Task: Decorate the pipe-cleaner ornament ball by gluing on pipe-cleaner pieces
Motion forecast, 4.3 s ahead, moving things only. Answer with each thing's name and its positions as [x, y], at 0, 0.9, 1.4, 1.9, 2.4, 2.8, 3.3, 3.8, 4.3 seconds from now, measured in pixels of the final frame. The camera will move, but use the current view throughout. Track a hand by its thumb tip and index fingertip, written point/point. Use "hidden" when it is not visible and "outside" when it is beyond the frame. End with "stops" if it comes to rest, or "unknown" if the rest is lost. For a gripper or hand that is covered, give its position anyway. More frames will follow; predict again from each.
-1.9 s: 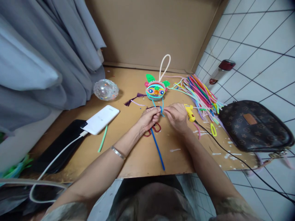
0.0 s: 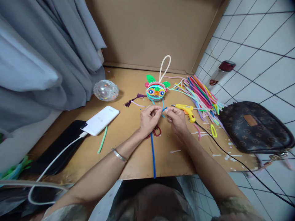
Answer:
short blue pipe-cleaner piece: [165, 109] [161, 108] [162, 109] [161, 112] [160, 109] [160, 108] [165, 92] [158, 82] [156, 82]
left hand: [162, 111]/[162, 112] [162, 109]/[159, 111] [164, 110]/[159, 112] [161, 110]/[157, 113] [161, 110]/[157, 113] [161, 111]/[158, 113] [163, 93]/[160, 96] [159, 82]/[156, 85] [157, 82]/[154, 85]
right hand: [163, 110]/[166, 112] [166, 107]/[164, 111] [163, 110]/[163, 111] [165, 110]/[164, 113] [166, 111]/[166, 112] [169, 108]/[169, 112] [171, 101]/[171, 102] [170, 85]/[171, 89] [169, 89]/[170, 90]

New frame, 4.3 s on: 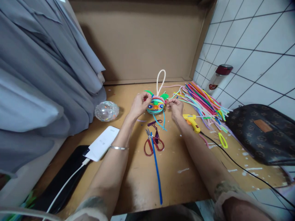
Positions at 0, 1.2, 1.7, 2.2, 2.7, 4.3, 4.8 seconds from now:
colorful pipe-cleaner ornament ball: [156, 105] [153, 106] [152, 108] [153, 109] [153, 109] [150, 108] [149, 108]
left hand: [154, 98]/[151, 101] [149, 103]/[148, 105] [146, 106]/[147, 108] [148, 106]/[148, 108] [149, 105]/[148, 107] [145, 101]/[148, 102] [145, 103]/[148, 103]
right hand: [167, 101]/[169, 102] [155, 104]/[162, 99] [153, 105]/[160, 99] [153, 106]/[159, 101] stops

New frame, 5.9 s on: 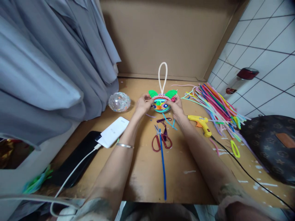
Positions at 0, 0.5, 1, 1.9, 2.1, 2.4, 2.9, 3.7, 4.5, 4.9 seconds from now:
left hand: [152, 100]/[151, 98] [156, 105]/[158, 100] [160, 105]/[159, 101] [159, 103]/[152, 100] [160, 103]/[152, 100] [162, 105]/[152, 98] stops

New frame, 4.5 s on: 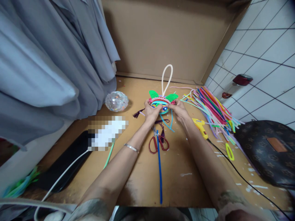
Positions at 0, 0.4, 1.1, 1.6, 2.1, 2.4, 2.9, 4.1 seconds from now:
right hand: [165, 105]/[172, 102] [164, 104]/[172, 102] [164, 104]/[172, 102] [164, 105]/[173, 103] [164, 104]/[172, 100] [166, 104]/[174, 100] [170, 103]/[177, 99] [171, 101]/[166, 103]

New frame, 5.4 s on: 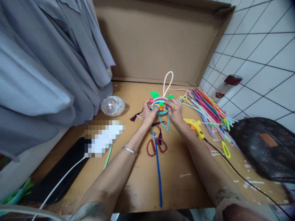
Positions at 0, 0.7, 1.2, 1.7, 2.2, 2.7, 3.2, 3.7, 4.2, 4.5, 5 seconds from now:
yellow hot glue gun: [195, 125] [195, 125] [195, 125] [195, 125] [195, 125] [195, 125] [195, 125] [192, 123] [195, 114] [180, 100] [175, 99]
left hand: [158, 107]/[151, 100] [157, 107]/[151, 100] [157, 107]/[150, 101] [157, 107]/[151, 100] [157, 107]/[150, 100] [157, 108]/[150, 100] [164, 107]/[147, 96] [165, 109]/[148, 96] [165, 110]/[150, 96] stops
right hand: [167, 103]/[162, 105] [169, 103]/[163, 103] [166, 103]/[164, 104] [166, 103]/[164, 106] [169, 102]/[168, 104] [166, 102]/[166, 105] [165, 104]/[162, 105] [188, 124]/[197, 124] [192, 117]/[199, 114] [181, 105]/[188, 99] [177, 103]/[183, 96]

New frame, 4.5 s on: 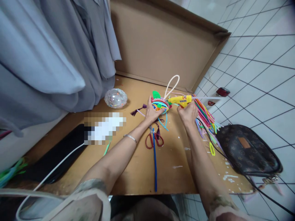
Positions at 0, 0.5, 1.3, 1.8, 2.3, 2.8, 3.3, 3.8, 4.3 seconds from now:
yellow hot glue gun: [182, 101] [177, 99] [176, 100] [177, 100] [177, 100] [187, 111] [189, 120] stops

